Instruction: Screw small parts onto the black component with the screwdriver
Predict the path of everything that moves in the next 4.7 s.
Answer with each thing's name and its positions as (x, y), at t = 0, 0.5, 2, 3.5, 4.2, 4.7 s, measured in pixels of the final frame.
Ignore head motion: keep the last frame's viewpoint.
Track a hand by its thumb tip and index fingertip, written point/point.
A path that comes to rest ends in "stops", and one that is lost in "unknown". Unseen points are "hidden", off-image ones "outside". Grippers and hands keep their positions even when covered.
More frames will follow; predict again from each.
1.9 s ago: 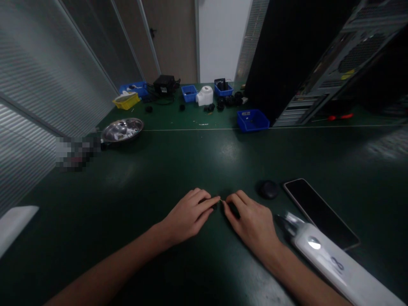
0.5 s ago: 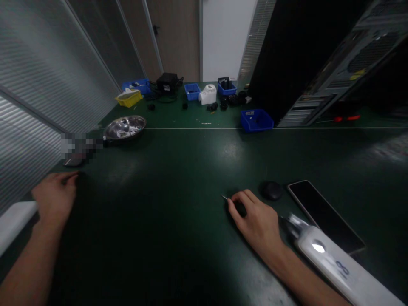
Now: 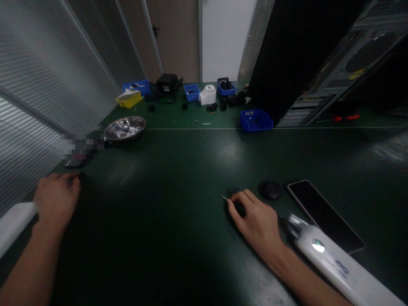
small screwdriver with dark handle: (236, 205) (236, 205) (231, 212) (235, 206) stops
small black component with green circuit board: (82, 176) (82, 176) (215, 208) (121, 170) (89, 174) (87, 174)
left hand: (81, 179)/(76, 175) (82, 178)/(75, 178) (210, 211)/(219, 208) (122, 176)/(122, 167) (86, 176)/(86, 173) (83, 176)/(82, 175)
right hand: (230, 201)/(233, 203) (230, 201)/(232, 204) (223, 209)/(223, 211) (229, 201)/(231, 205) stops

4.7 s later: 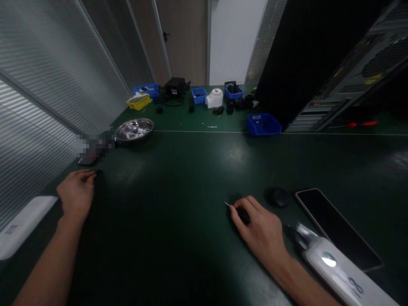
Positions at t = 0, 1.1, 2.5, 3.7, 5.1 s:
small black component with green circuit board: (98, 173) (101, 172) (99, 174) (212, 207) (221, 211)
left hand: (95, 174)/(94, 173) (100, 172)/(95, 172) (99, 173)/(94, 173) (213, 213)/(218, 205) (216, 219)/(228, 208)
right hand: (234, 207)/(235, 211) (234, 208)/(235, 211) (233, 209)/(235, 212) (230, 214)/(232, 216) (234, 209)/(236, 213)

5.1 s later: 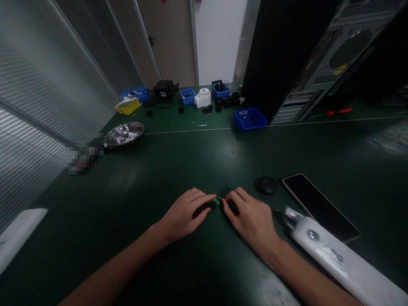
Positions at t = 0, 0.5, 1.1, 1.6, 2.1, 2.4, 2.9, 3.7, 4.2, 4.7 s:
small black component with green circuit board: (213, 203) (171, 183) (93, 180) (92, 180) (91, 181) (90, 180) (90, 181) (90, 181) (115, 181) (144, 181)
left hand: (209, 211)/(220, 199) (165, 190)/(171, 180) (89, 183)/(90, 180) (88, 183)/(91, 178) (87, 183)/(90, 179) (88, 182)/(89, 179) (88, 182)/(89, 179) (88, 183)/(86, 179) unknown

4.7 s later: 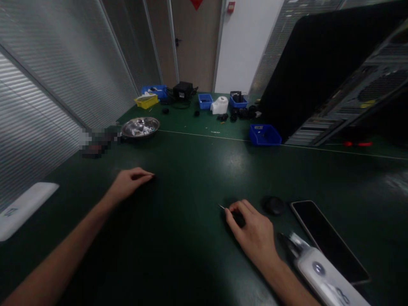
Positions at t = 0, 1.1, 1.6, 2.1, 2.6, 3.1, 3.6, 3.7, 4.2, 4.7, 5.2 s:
small black component with green circuit board: (154, 176) (218, 213) (220, 217) (221, 215) (219, 212) (218, 209) (211, 204) (212, 204) (220, 209) (157, 169) (108, 165)
left hand: (150, 178)/(151, 177) (215, 215)/(224, 210) (217, 219)/(225, 216) (219, 218)/(231, 210) (218, 219)/(230, 199) (215, 211)/(225, 205) (211, 212)/(227, 204) (211, 214)/(228, 203) (219, 215)/(227, 209) (154, 176)/(157, 167) (108, 167)/(104, 162)
right hand: (229, 211)/(231, 214) (228, 216)/(229, 219) (226, 219)/(224, 220) (230, 214)/(229, 218) (235, 210)/(234, 212) (231, 213)/(231, 216) stops

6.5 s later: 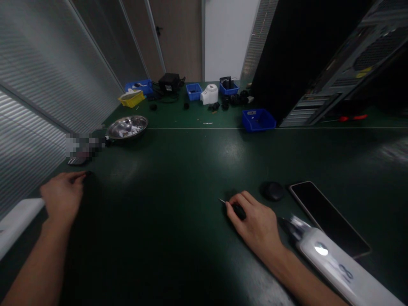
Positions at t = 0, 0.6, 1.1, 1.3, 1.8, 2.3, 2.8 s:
small black component with green circuit board: (88, 174) (88, 174) (162, 176) (214, 206) (212, 204) (215, 209) (215, 210)
left hand: (84, 174)/(83, 173) (87, 175)/(84, 174) (154, 182)/(158, 178) (207, 207)/(212, 207) (211, 209)/(217, 202) (211, 211)/(219, 208) (211, 213)/(220, 210)
right hand: (230, 203)/(231, 208) (230, 204)/(231, 207) (229, 204)/(231, 208) (229, 204)/(231, 208) (227, 207)/(229, 211) (225, 210)/(226, 214) (224, 212)/(225, 215)

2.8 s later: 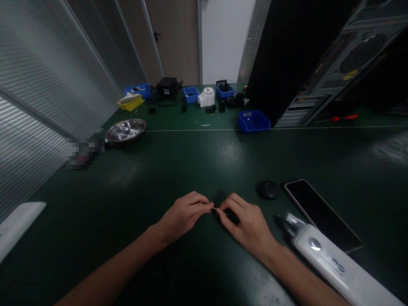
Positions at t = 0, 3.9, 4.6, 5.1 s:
small screwdriver with dark handle: (226, 212) (218, 257) (235, 203) (232, 203)
small black component with green circuit board: (212, 209) (97, 176) (210, 211) (208, 208)
left hand: (208, 212)/(216, 209) (95, 181)/(91, 179) (206, 218)/(212, 217) unknown
right hand: (221, 210)/(222, 214) (218, 257)/(213, 244) (229, 199)/(230, 195) (228, 199)/(228, 196)

